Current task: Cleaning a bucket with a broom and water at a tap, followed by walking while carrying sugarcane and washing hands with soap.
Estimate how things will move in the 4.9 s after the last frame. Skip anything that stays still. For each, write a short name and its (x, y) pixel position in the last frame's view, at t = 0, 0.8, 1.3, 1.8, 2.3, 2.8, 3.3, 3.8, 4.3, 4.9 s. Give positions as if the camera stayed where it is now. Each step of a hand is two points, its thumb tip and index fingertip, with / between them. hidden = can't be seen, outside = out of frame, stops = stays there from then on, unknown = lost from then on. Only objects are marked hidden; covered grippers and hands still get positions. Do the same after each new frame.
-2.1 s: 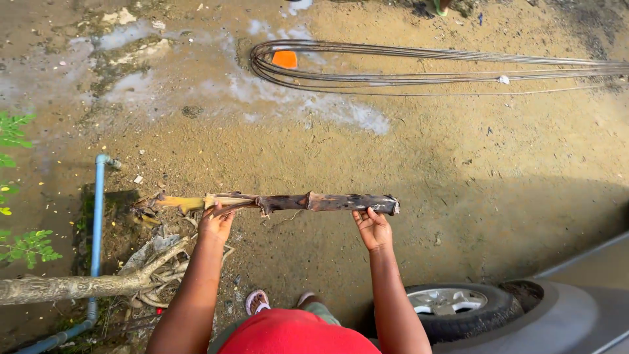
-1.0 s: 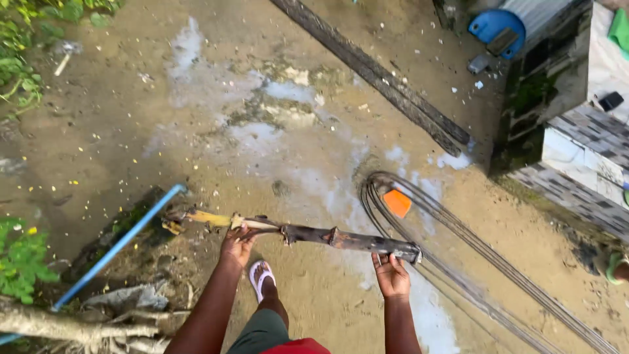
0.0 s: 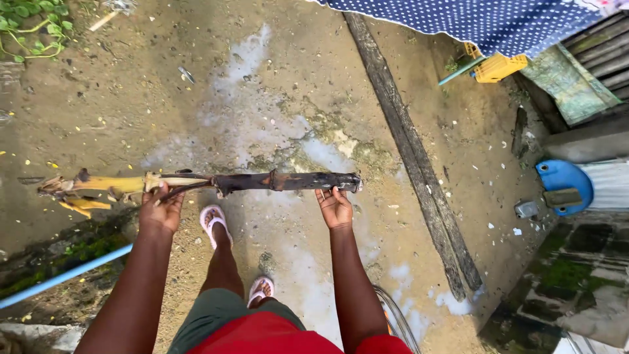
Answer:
long dark and yellow plant stalk (sugarcane): (214, 183) (175, 52) outside outside outside outside outside outside outside outside
left hand: (163, 180)/(154, 173) (113, 64)/(118, 68) outside outside outside outside outside outside outside outside
right hand: (336, 185)/(338, 175) (261, 39)/(264, 36) outside outside outside outside outside outside outside outside

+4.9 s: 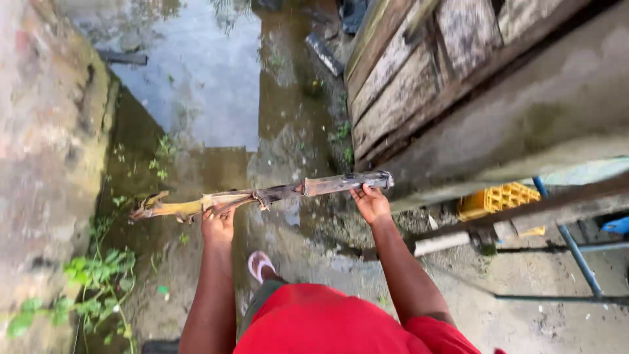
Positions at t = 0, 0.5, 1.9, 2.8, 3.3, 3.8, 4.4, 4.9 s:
long dark and yellow plant stalk (sugarcane): (261, 196) (243, 116) outside outside outside outside outside outside
left hand: (213, 203)/(213, 199) (203, 114)/(196, 114) outside outside outside outside outside outside
right hand: (366, 185)/(366, 179) (340, 119)/(339, 115) outside outside outside outside outside outside

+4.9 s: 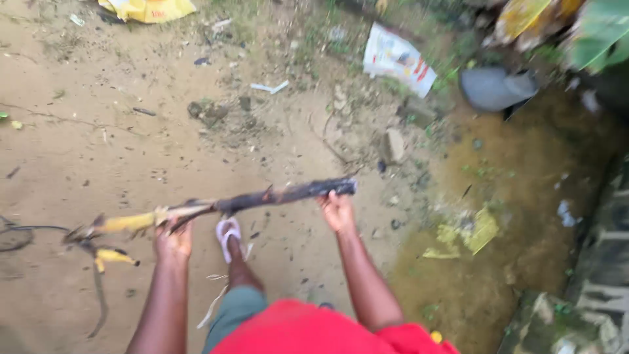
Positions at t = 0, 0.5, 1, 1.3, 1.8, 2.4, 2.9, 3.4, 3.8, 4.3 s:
long dark and yellow plant stalk (sugarcane): (218, 206) (230, 91) outside outside outside outside outside outside outside outside
left hand: (172, 210)/(169, 204) (186, 89)/(180, 83) outside outside outside outside outside outside outside outside
right hand: (332, 189)/(332, 181) (330, 106)/(333, 100) (334, 11)/(336, 8) outside outside outside outside outside outside outside

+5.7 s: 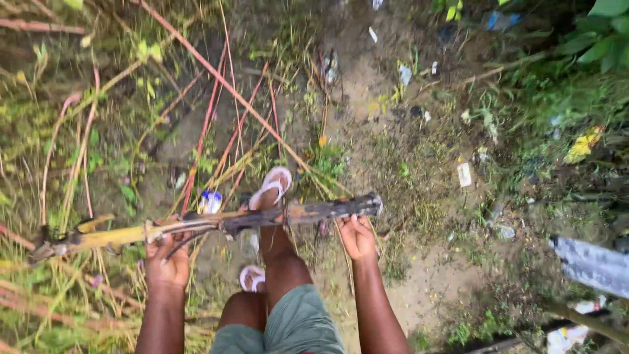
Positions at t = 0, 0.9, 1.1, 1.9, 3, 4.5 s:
long dark and yellow plant stalk (sugarcane): (218, 222) (338, 28) outside outside hidden hidden
left hand: (168, 235)/(156, 221) outside outside outside outside outside
right hand: (354, 217)/(353, 200) (455, 139)/(456, 129) (476, 110)/(477, 98) outside outside outside

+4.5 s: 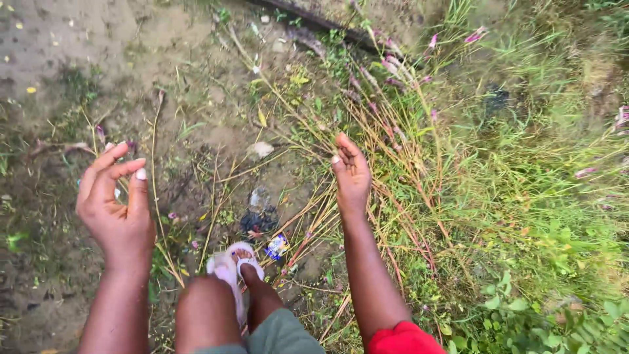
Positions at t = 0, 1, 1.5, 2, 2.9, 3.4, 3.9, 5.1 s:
left hand: (138, 173)/(139, 169) outside unknown
right hand: (333, 159)/(342, 139) outside outside outside outside unknown

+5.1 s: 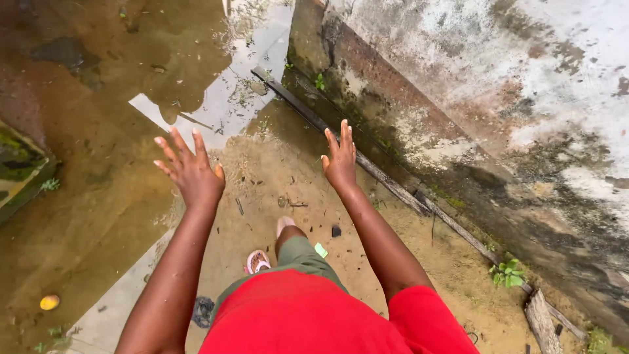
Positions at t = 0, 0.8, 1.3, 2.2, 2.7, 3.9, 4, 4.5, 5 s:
left hand: (218, 169)/(195, 133) outside outside outside outside outside outside outside outside
right hand: (324, 158)/(326, 131) outside outside outside outside outside outside outside outside

